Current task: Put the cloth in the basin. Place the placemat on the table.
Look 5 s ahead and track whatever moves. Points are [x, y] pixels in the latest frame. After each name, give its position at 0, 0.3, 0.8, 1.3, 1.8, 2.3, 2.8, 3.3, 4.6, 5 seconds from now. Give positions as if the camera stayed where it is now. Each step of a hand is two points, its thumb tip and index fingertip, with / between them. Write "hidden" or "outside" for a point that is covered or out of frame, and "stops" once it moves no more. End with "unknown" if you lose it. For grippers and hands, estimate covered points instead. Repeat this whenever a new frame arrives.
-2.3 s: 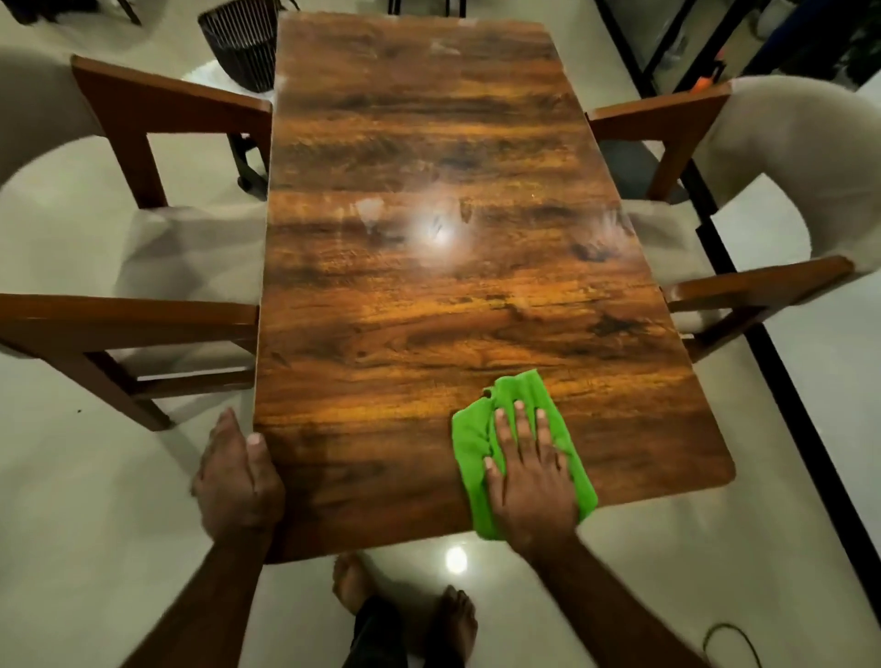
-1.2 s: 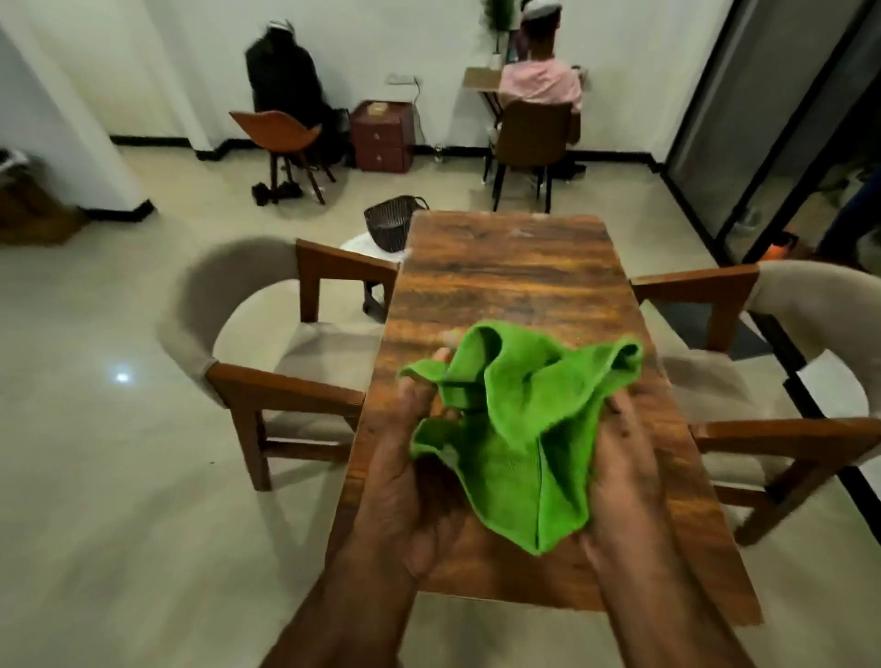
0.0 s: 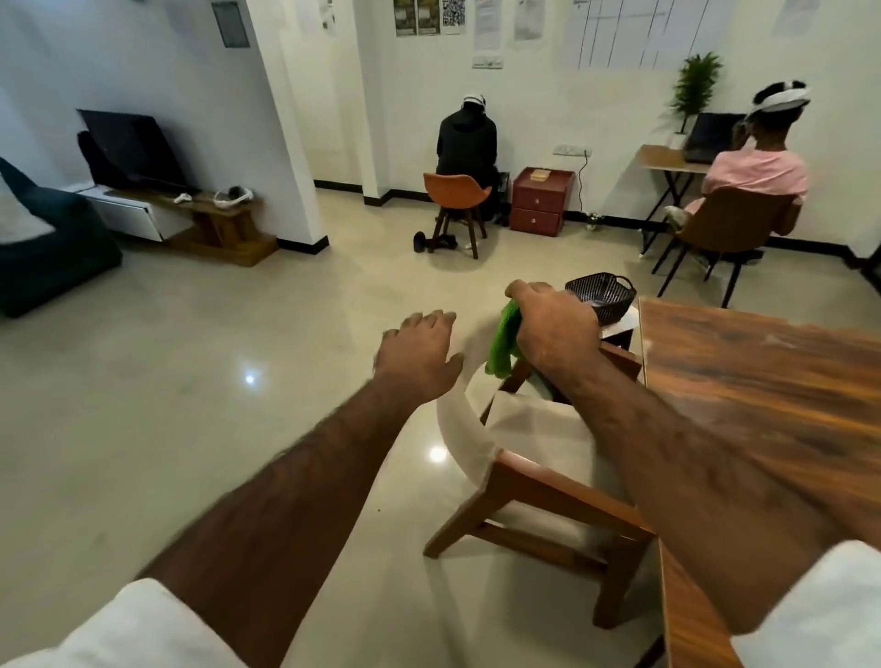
green cloth: [505, 340] [488, 309] [488, 250] [488, 218] [532, 203] [578, 200] [599, 242] [595, 301] [598, 291] [595, 282]
white floral placemat: [622, 322] [622, 322] [622, 322] [622, 322] [622, 322] [622, 322] [622, 322] [622, 322] [598, 313] [624, 302]
left hand: [463, 354]/[450, 312] [460, 307]/[450, 268] [462, 252]/[457, 225] [469, 225]/[471, 208] [529, 204]/[536, 200] [584, 193]/[589, 199] [611, 231]/[611, 242] [599, 295]/[606, 300] [591, 277]/[589, 279] [588, 271]/[587, 269]
right hand: [521, 321]/[509, 286] [503, 289]/[502, 263] [499, 241]/[502, 222] [501, 213]/[505, 203] [537, 195]/[539, 189] [587, 197]/[593, 191] [600, 246]/[609, 254] [593, 305]/[597, 309] [609, 310]/[612, 316] unknown

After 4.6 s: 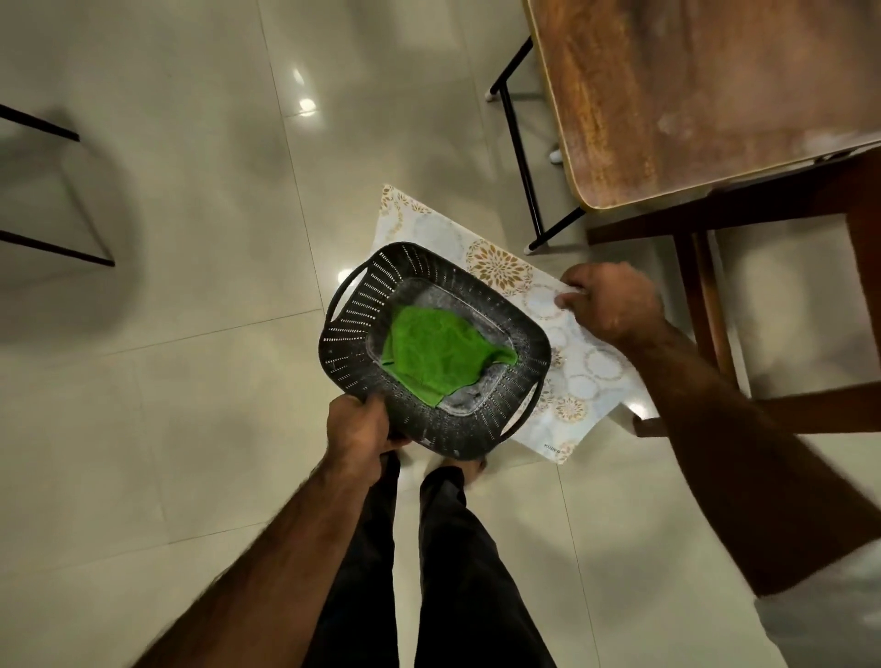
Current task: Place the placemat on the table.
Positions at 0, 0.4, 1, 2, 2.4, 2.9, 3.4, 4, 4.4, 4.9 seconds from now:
green cloth: [438, 354] [433, 372] [424, 354] hidden hidden hidden hidden hidden hidden hidden
black slotted plastic basin: [435, 351] [430, 364] [408, 348] hidden hidden hidden hidden hidden hidden hidden
white floral placemat: [530, 324] [554, 274] [640, 90] hidden outside outside outside outside outside outside
left hand: [384, 395]/[390, 396] [379, 413]/[386, 417] [399, 355]/[375, 393] unknown

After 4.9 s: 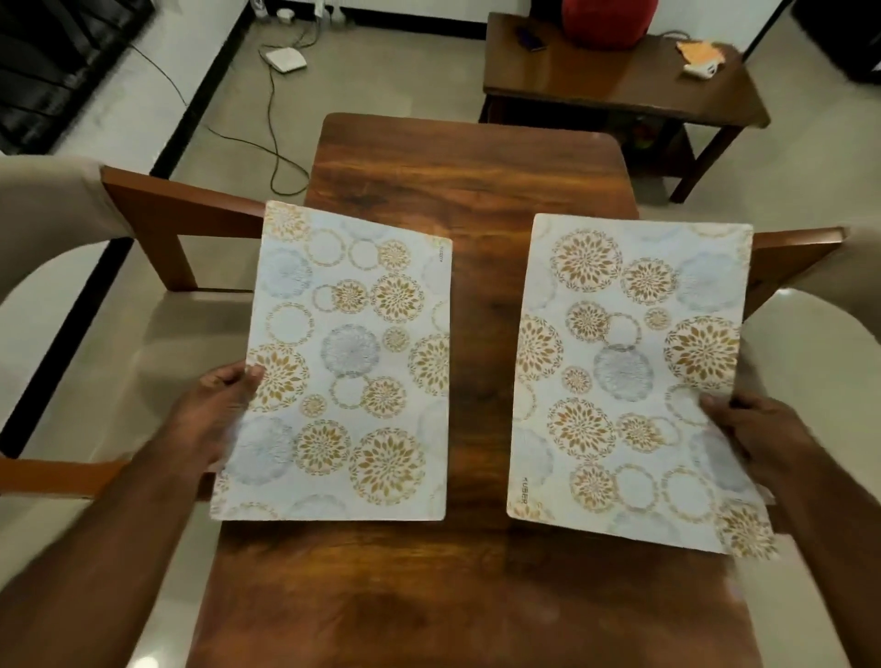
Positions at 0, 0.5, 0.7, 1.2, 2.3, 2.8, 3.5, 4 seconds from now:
white floral placemat: [624, 373] [605, 381] [596, 376] [592, 373] [602, 367] stops
white floral placemat: [347, 361] [362, 368] [362, 367] [373, 368] [364, 360] stops
left hand: [262, 373]/[273, 370] [290, 373]/[292, 371] [293, 367]/[284, 370] [440, 393]/[410, 335] stops
right hand: [696, 399]/[693, 396] [670, 393]/[668, 394] [663, 388]/[674, 391] [574, 391]/[606, 354] [563, 385]/[593, 342] stops

